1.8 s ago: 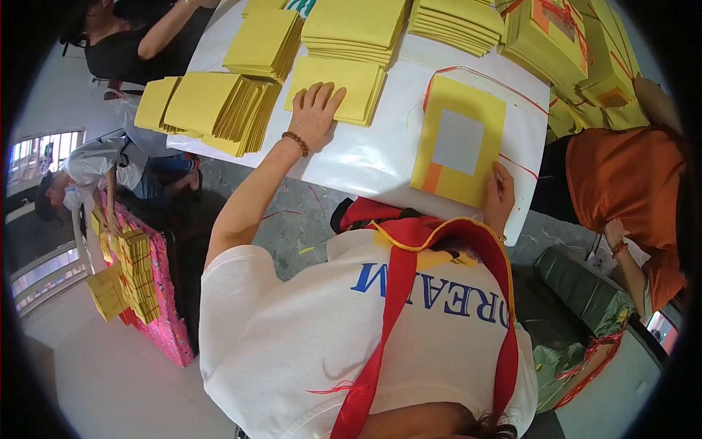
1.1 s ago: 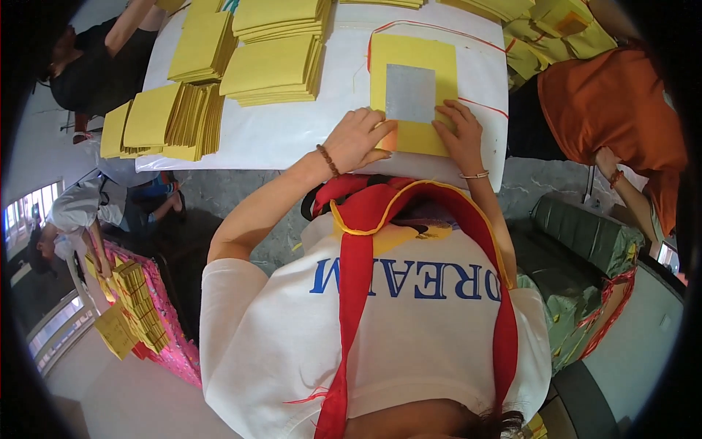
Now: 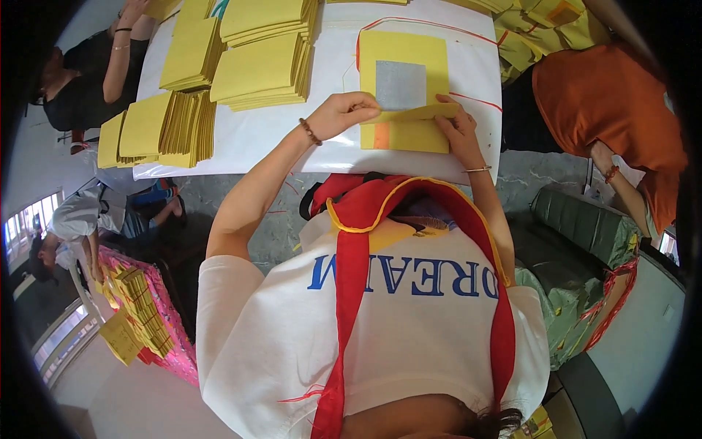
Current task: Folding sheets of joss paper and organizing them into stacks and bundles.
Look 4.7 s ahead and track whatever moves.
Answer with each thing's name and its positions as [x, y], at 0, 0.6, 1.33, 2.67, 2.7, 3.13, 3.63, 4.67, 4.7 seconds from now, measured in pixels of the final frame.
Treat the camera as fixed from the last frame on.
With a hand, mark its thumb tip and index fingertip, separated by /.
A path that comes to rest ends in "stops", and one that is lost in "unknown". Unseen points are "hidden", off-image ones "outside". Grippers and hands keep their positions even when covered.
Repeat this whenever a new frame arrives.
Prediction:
yellow joss paper sheet with silver foil: [404, 90] [406, 118] [401, 103] [403, 97] [403, 97] [427, 89] [265, 64] [255, 65] [255, 65]
left hand: [375, 118]/[376, 113] [365, 147]/[379, 137] [371, 106]/[366, 111] [410, 132]/[415, 101] [408, 133]/[416, 102] [386, 100]/[406, 80] [246, 85]/[262, 59] [361, 144]/[368, 113] [370, 151]/[377, 122]
right hand: [438, 117]/[435, 105] [445, 157]/[437, 146] [433, 108]/[442, 92] [415, 141]/[423, 115] [416, 140]/[423, 115] [472, 127]/[475, 107] [450, 129]/[450, 115] [432, 123]/[434, 108] [432, 123]/[434, 107]

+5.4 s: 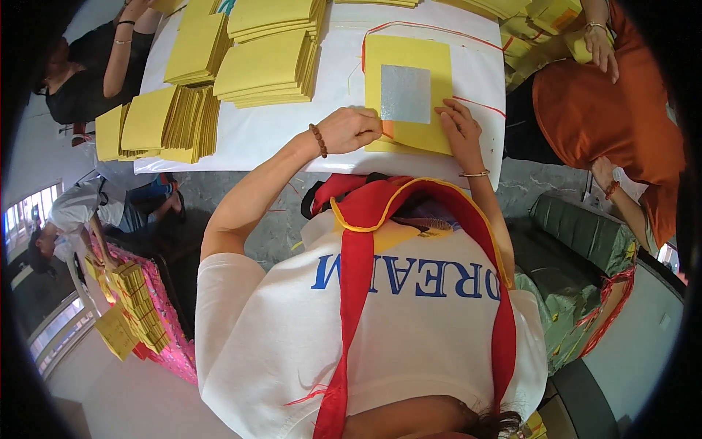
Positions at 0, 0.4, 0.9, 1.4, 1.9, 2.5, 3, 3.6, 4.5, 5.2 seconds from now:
yellow joss paper sheet with silver foil: [407, 94] [407, 93] [407, 91] [411, 92] [412, 107] [408, 100] [407, 97] [408, 126] [410, 107] [409, 104]
left hand: [375, 135]/[372, 134] [372, 130]/[371, 130] [374, 120]/[374, 125] [360, 110]/[384, 98] [365, 127]/[371, 117] [367, 115]/[354, 87] [365, 120]/[355, 95] [364, 162]/[372, 153] [372, 116]/[361, 122] [417, 139]/[429, 113]
right hand: [443, 118]/[440, 110] [456, 114]/[439, 111] [438, 143]/[437, 114] [447, 129]/[443, 115] [435, 142]/[435, 128] [434, 127]/[439, 109] [437, 123]/[441, 113] [431, 171]/[438, 161] [436, 125]/[449, 106] [435, 125]/[448, 107]

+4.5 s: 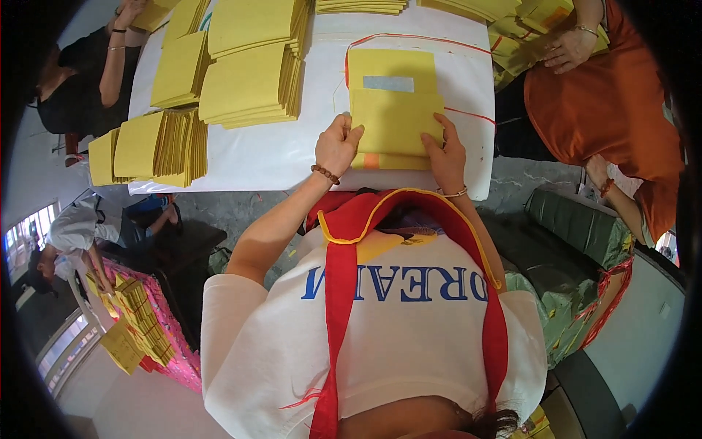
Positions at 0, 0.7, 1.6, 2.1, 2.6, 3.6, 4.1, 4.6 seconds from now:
yellow joss paper sheet with silver foil: [396, 123] [394, 120] [396, 121] [248, 79] [254, 84] [239, 78] stops
left hand: [359, 129]/[350, 136] [405, 152]/[416, 125] [399, 146]/[413, 123] [232, 103]/[245, 76] [241, 117]/[254, 85] [367, 163]/[373, 143] [364, 146]/[365, 144] [364, 133]/[366, 133]
right hand: [424, 136]/[437, 115] [423, 135]/[436, 117] [455, 143]/[448, 125] [450, 143]/[444, 128] [438, 145]/[436, 134] [423, 139]/[422, 129] [445, 125]/[424, 129] [423, 138]/[425, 124]

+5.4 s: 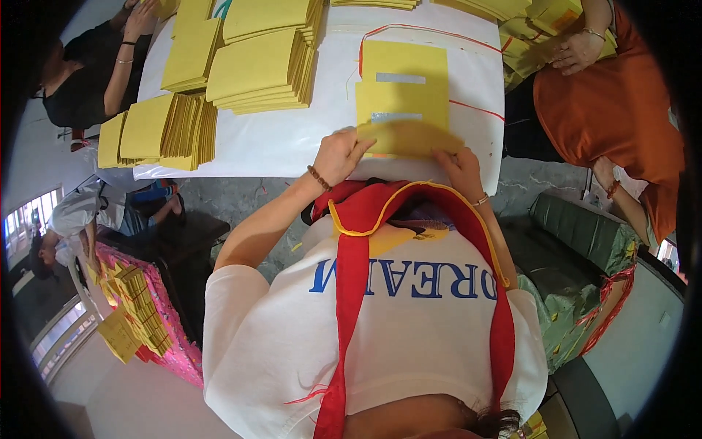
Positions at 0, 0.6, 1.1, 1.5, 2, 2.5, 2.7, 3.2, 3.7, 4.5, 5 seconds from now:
yellow joss paper sheet with silver foil: [404, 123] [401, 112] [400, 112] [399, 110] [400, 111] [402, 112] [403, 113] [304, 59] [262, 64] [265, 65] [253, 65]
left hand: [368, 143]/[366, 139] [368, 110]/[353, 122] [365, 106]/[355, 112] [406, 132]/[413, 111] [403, 136]/[411, 115] [395, 152]/[401, 123] [394, 146]/[403, 125] [279, 78]/[295, 45] [240, 84]/[253, 62] [253, 104]/[259, 67] [336, 129]/[352, 103]
right hand: [434, 158]/[436, 142] [431, 119]/[438, 103] [429, 116]/[436, 105] [428, 117]/[435, 105] [400, 150]/[415, 119] [451, 128]/[454, 109] [455, 136]/[457, 121] [465, 133]/[463, 120] [453, 133]/[451, 124] [454, 135]/[453, 125] [436, 131]/[438, 119]

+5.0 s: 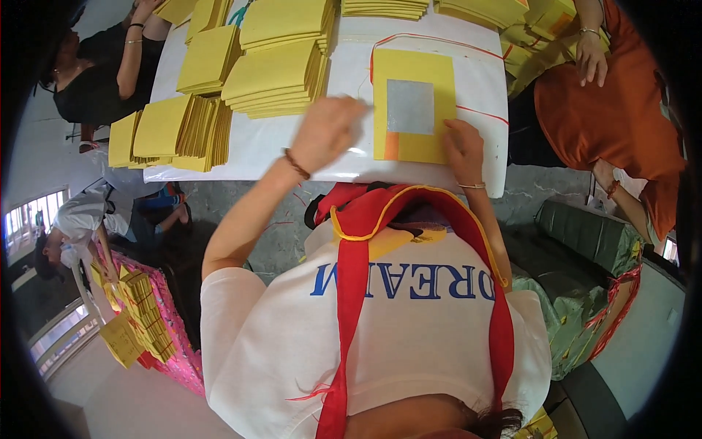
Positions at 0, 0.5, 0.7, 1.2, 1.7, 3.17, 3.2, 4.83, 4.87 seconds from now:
yellow joss paper sheet with silver foil: [412, 106] [411, 106] [412, 106] [411, 105] [413, 103] [415, 127] [415, 125] [417, 120] [417, 119]
left hand: [350, 132]/[365, 106] [385, 158]/[388, 144] [384, 152]/[384, 145] [381, 146]/[379, 143] [380, 137]/[377, 140] [378, 152]/[390, 143] [379, 150]/[388, 140] [420, 137]/[428, 115] [420, 137]/[428, 115]
right hand: [444, 135]/[446, 123] [430, 141]/[432, 127] [430, 140]/[433, 128] [438, 131]/[436, 125] [452, 135]/[441, 123] [445, 166]/[442, 147] [443, 166]/[441, 146] [435, 135]/[450, 114] [435, 135]/[450, 112]

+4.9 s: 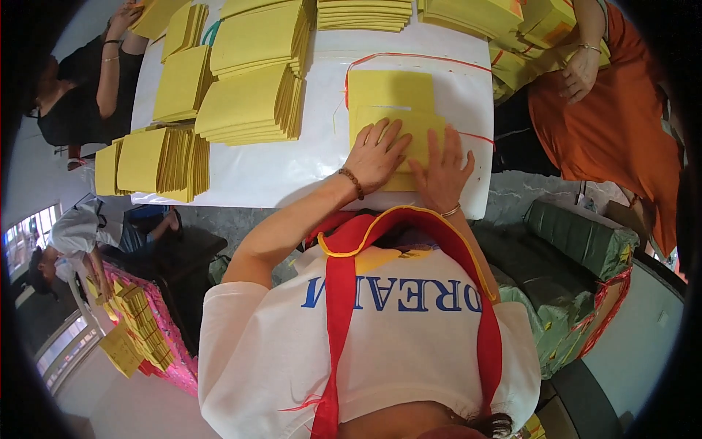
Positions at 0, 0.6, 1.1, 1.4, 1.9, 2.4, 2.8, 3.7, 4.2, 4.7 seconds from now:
yellow joss paper sheet with silver foil: [397, 139] [398, 135] [258, 92] [252, 95] [257, 100] [267, 101] [262, 113] hidden hidden hidden
stack of folded yellow joss paper: [248, 109] [248, 109] [248, 109] [248, 109] [249, 114] [256, 114] [255, 124] [318, 96] [301, 112] [297, 117]
left hand: [400, 159]/[408, 136] [404, 164]/[415, 147] [239, 113]/[255, 86] [232, 122]/[249, 98] [225, 115]/[227, 107] [232, 109]/[245, 110] [234, 130]/[229, 111] [232, 110]/[241, 77] [272, 117]/[265, 93] [270, 114]/[261, 100]
right hand: [415, 158]/[432, 134] [431, 158]/[435, 134] [454, 147]/[458, 129] [330, 120]/[331, 104] [274, 106]/[304, 83] [288, 111]/[313, 81] [289, 117]/[313, 84] [372, 102]/[340, 94] [368, 109]/[333, 101] [362, 109]/[329, 100]

